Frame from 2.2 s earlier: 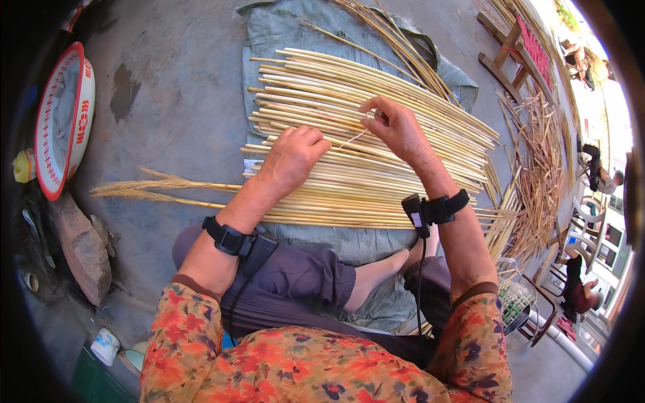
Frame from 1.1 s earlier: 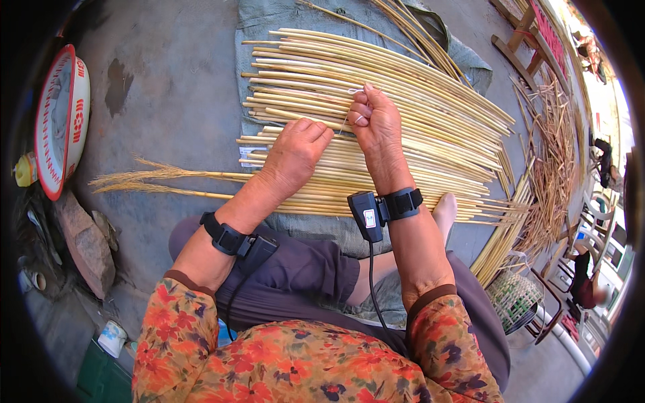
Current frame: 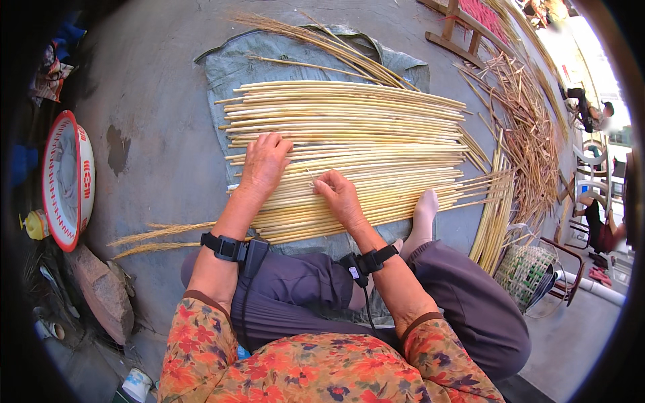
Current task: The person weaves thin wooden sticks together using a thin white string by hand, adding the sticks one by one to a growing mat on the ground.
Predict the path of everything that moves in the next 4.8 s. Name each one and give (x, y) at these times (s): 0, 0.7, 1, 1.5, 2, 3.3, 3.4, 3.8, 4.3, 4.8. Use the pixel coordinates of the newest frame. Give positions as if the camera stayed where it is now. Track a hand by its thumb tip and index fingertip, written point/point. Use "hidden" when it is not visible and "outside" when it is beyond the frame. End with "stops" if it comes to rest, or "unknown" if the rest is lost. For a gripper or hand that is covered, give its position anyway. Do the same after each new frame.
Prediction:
thin white string with needle: (312, 179) (303, 179) (308, 163) (333, 150) (401, 146) (339, 173) (332, 182) (328, 176) (325, 156) (325, 160)
thin pale wooden stick: (348, 146) (364, 90) (361, 85) (357, 84) (347, 81) stops
left hand: (289, 162)/(289, 151) (310, 99)/(309, 87) (300, 88)/(295, 84) (301, 96)/(309, 75) (318, 163)/(327, 134) (280, 168)/(280, 159) (279, 169)/(279, 160) (278, 168)/(280, 162) (276, 167)/(279, 162) (285, 168)/(283, 163)
right hand: (314, 182)/(317, 183) (303, 173)/(303, 180) (312, 162)/(314, 162) (336, 135)/(333, 143) (415, 130)/(405, 134) (324, 190)/(318, 181) (323, 198)/(320, 186) (327, 182)/(325, 176) (315, 178)/(315, 173) (323, 175)/(325, 169)

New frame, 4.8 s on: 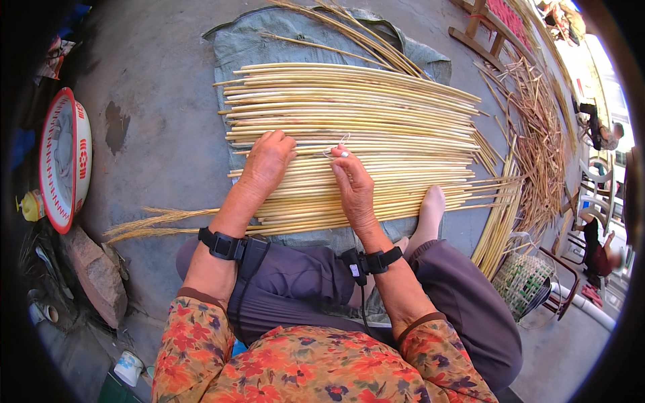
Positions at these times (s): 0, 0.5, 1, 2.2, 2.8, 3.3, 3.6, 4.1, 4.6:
thin white string with needle: (337, 149) (309, 183) (320, 174) (317, 174) stops
right hand: (333, 165)/(335, 159) (321, 186)/(317, 180) (323, 164)/(323, 165) (320, 177)/(319, 161) (319, 175)/(319, 161) (318, 176)/(319, 161) (317, 173)/(318, 159) (319, 171)/(318, 158) (318, 166)/(319, 156)

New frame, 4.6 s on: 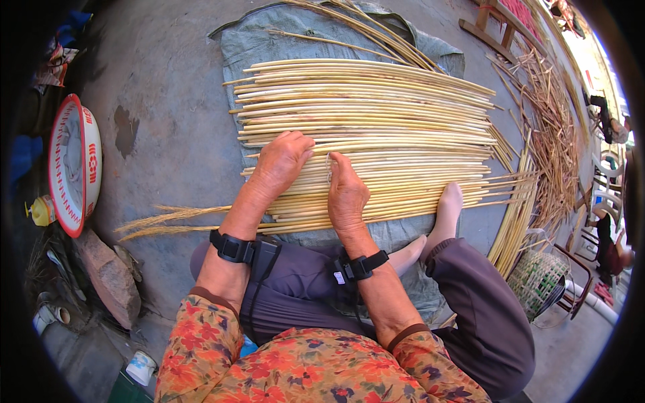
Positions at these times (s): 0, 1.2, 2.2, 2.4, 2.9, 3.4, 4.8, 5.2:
thin white string with needle: (330, 169) (333, 160) (331, 155) (328, 164) (344, 128) (341, 131) (358, 125) (346, 155)
mat of woven sticks: (375, 189) (377, 186) (353, 179) (349, 183) (358, 184) (355, 181) (356, 184) (376, 188)
thin pale wooden stick: (373, 150) (377, 143) (373, 133) (370, 135) (370, 141) (371, 140) (373, 141) (376, 144)
left hand: (310, 152)/(311, 143) (314, 150)/(312, 149) (316, 149)/(316, 144) (314, 150)/(315, 143) (310, 151)/(313, 143) (310, 149)/(316, 139) (318, 153)/(323, 140) (301, 136)/(304, 132)
right hand: (333, 164)/(333, 154) (340, 136)/(334, 156) (334, 135)/(343, 131) (329, 134)/(338, 136) (373, 50)/(368, 60) (350, 132)/(345, 122) (372, 95)/(364, 87) (369, 154)/(361, 148)

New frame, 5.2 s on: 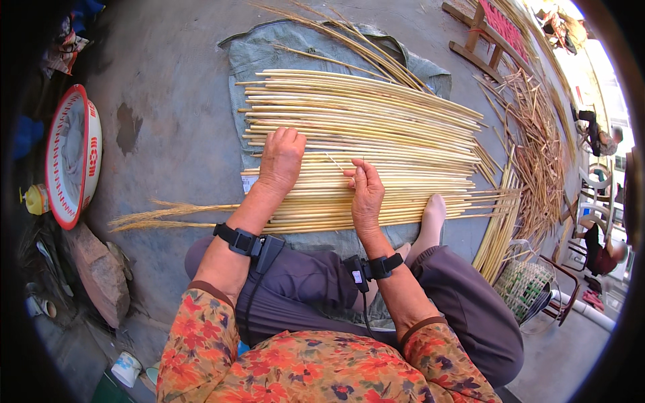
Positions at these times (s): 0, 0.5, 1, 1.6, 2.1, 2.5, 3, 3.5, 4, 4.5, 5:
thin white string with needle: (338, 166) (349, 173) (333, 174) (324, 164) stops
right hand: (359, 166)/(352, 160) (381, 166)/(380, 161) (351, 174)/(343, 167) (328, 168)/(328, 166) (323, 172)/(326, 159) stops

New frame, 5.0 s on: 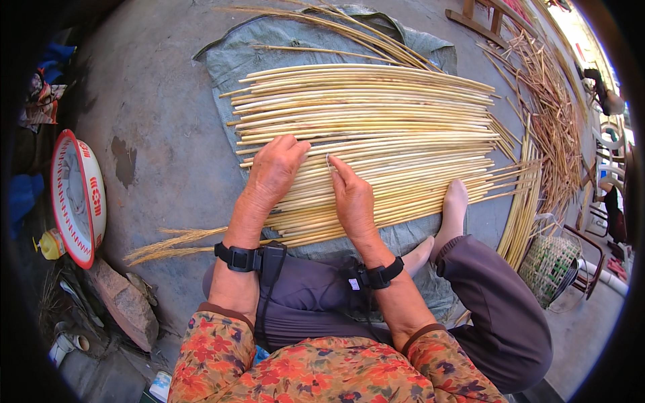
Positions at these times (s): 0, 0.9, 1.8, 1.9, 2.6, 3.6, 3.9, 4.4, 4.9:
thin white string with needle: (329, 161) (329, 163) (328, 160) (328, 160) (329, 173) (332, 153) (328, 169) (335, 149) (373, 104)
mat of woven sticks: (380, 193) (380, 193) (382, 192) (382, 192) (380, 197) (378, 188) (364, 194) (358, 188) (359, 184)
left hand: (302, 155)/(306, 145) (303, 159)/(307, 149) (307, 160)/(311, 134) (307, 160)/(311, 134) (305, 159)/(314, 142) stops
right hand: (332, 172)/(331, 157) (333, 164)/(334, 163) (334, 160)/(332, 167) (334, 160)/(332, 167) (333, 156)/(326, 167) (339, 135)/(334, 140) (346, 146)/(346, 154) (331, 93)/(335, 102) (416, 12)/(410, 22)

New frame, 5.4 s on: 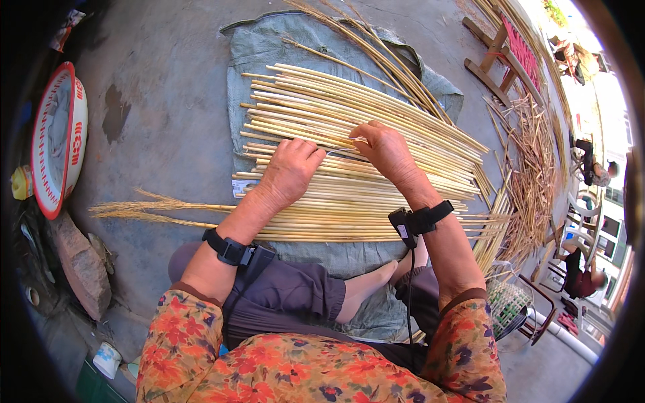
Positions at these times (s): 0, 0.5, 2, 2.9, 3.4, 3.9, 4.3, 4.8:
thin white string with needle: (345, 147) (363, 152) (350, 180) (345, 178) (330, 162) (323, 157) stops
mat of woven sticks: (348, 201) (349, 201) (365, 215) stops
thin pale wooden stick: hidden hidden (373, 153) (365, 156) stops
left hand: (315, 164)/(323, 151) (314, 162)/(322, 150) (292, 138)/(298, 133) (288, 146)/(292, 139) (292, 153)/(304, 140) (294, 147)/(306, 138) stops
right hand: (359, 143)/(357, 133) (387, 148)/(394, 150) (380, 194)/(376, 189) (368, 191)/(368, 190) (332, 169)/(334, 165) (323, 176)/(326, 160) stops

